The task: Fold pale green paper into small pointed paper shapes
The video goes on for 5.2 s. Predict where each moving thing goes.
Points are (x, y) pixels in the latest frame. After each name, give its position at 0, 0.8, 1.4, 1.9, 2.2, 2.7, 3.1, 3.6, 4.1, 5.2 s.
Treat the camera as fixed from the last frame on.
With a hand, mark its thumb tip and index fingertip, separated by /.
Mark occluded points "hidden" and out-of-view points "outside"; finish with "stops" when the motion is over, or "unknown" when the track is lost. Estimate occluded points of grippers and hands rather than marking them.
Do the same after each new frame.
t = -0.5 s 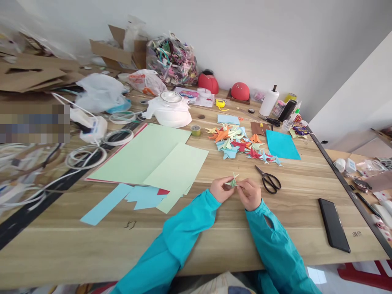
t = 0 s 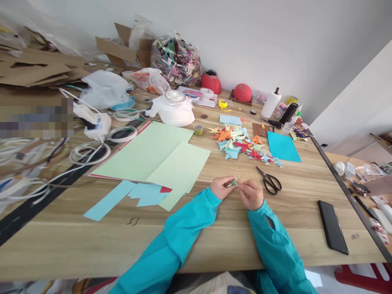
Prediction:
black scissors: (269, 180) (264, 183) (248, 211) (239, 218) (237, 217) (238, 219) (238, 221) stops
right hand: (240, 189)/(234, 186) (267, 188)/(268, 181) (258, 202)/(239, 198) (242, 214)/(232, 202) (239, 212)/(230, 205) (240, 212)/(232, 206) (238, 212)/(231, 210) (237, 212)/(232, 211) (237, 213)/(231, 212) (238, 212)/(230, 217)

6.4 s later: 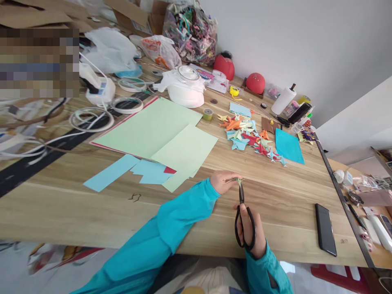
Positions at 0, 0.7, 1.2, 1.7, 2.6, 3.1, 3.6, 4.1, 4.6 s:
pale green folded paper shape: (237, 180) (234, 171) (235, 169) (240, 172) (242, 174) stops
black scissors: (243, 215) (249, 212) (252, 214) (245, 212) (244, 209) (244, 210) (245, 212) stops
left hand: (240, 181)/(242, 178) (240, 176)/(236, 171) (237, 172)/(237, 165) (241, 177)/(241, 170) (241, 178)/(243, 172) (240, 178)/(243, 172) stops
right hand: (243, 206)/(233, 207) (255, 208)/(245, 195) (259, 208)/(242, 194) (247, 208)/(236, 195) (248, 201)/(235, 194) (248, 202)/(234, 195) (248, 205)/(234, 198) (245, 208)/(234, 201) (243, 208)/(233, 202)

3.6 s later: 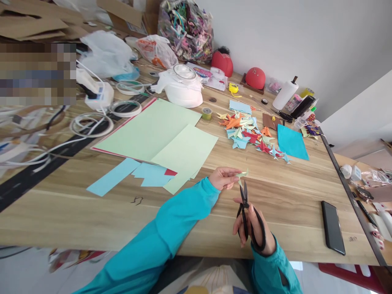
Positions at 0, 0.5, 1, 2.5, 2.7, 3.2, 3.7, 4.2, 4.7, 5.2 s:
pale green folded paper shape: (242, 176) (242, 176) (242, 176) (241, 176) (242, 176) (242, 176) (238, 169) (238, 167) (240, 166) (238, 172)
black scissors: (247, 213) (246, 215) (246, 216) (246, 217) (246, 217) (246, 217) (253, 217) (277, 183) (280, 186) (280, 186)
left hand: (240, 180)/(243, 173) (240, 181)/(242, 174) (240, 180)/(242, 173) (240, 181)/(243, 174) (240, 181)/(242, 174) (240, 181)/(243, 174) (236, 173)/(239, 165) (235, 168)/(239, 162) (239, 170)/(239, 164) (242, 179)/(242, 165)
right hand: (251, 206)/(236, 198) (247, 209)/(236, 201) (245, 209)/(235, 202) (245, 209)/(236, 204) (245, 209)/(235, 205) (246, 208)/(235, 206) (246, 208)/(247, 200) (277, 185)/(277, 184) (245, 171)/(242, 170) (243, 176)/(239, 175)

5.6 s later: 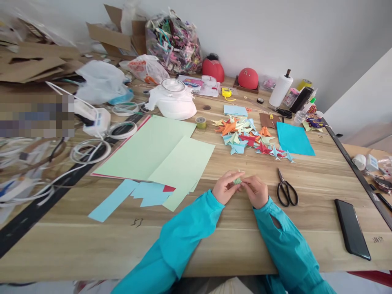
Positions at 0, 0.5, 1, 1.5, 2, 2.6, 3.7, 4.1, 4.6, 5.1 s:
left hand: (241, 185)/(244, 173) (243, 186)/(240, 176) (244, 188)/(240, 183) (244, 187)/(243, 183) (243, 185)/(244, 184) (241, 184)/(242, 184) (241, 184)/(240, 187) (242, 186)/(243, 186) (241, 185)/(241, 187) (241, 185)/(240, 190)

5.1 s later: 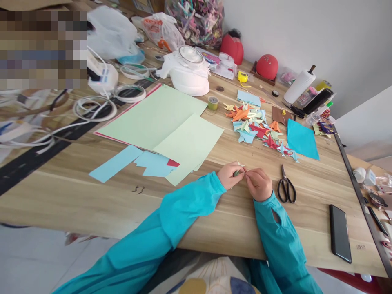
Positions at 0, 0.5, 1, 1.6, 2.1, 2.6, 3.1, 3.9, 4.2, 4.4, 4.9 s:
right hand: (247, 177)/(243, 176) (251, 174)/(248, 181) (248, 177)/(247, 182) (247, 177)/(248, 182) (247, 177)/(248, 183) (246, 176)/(248, 184) (247, 178)/(247, 185) (249, 176)/(248, 182) stops

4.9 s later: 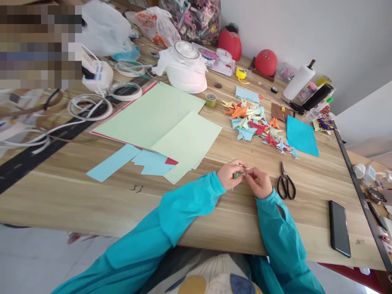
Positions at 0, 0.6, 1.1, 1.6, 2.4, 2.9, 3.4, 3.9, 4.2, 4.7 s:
right hand: (246, 176)/(245, 178) (246, 176)/(245, 177) (246, 173)/(245, 176) (244, 175)/(241, 170) (246, 171)/(245, 174) (245, 173)/(244, 174) (244, 174)/(243, 176) (245, 174)/(245, 176) (246, 173)/(245, 179) (244, 175)/(245, 180)

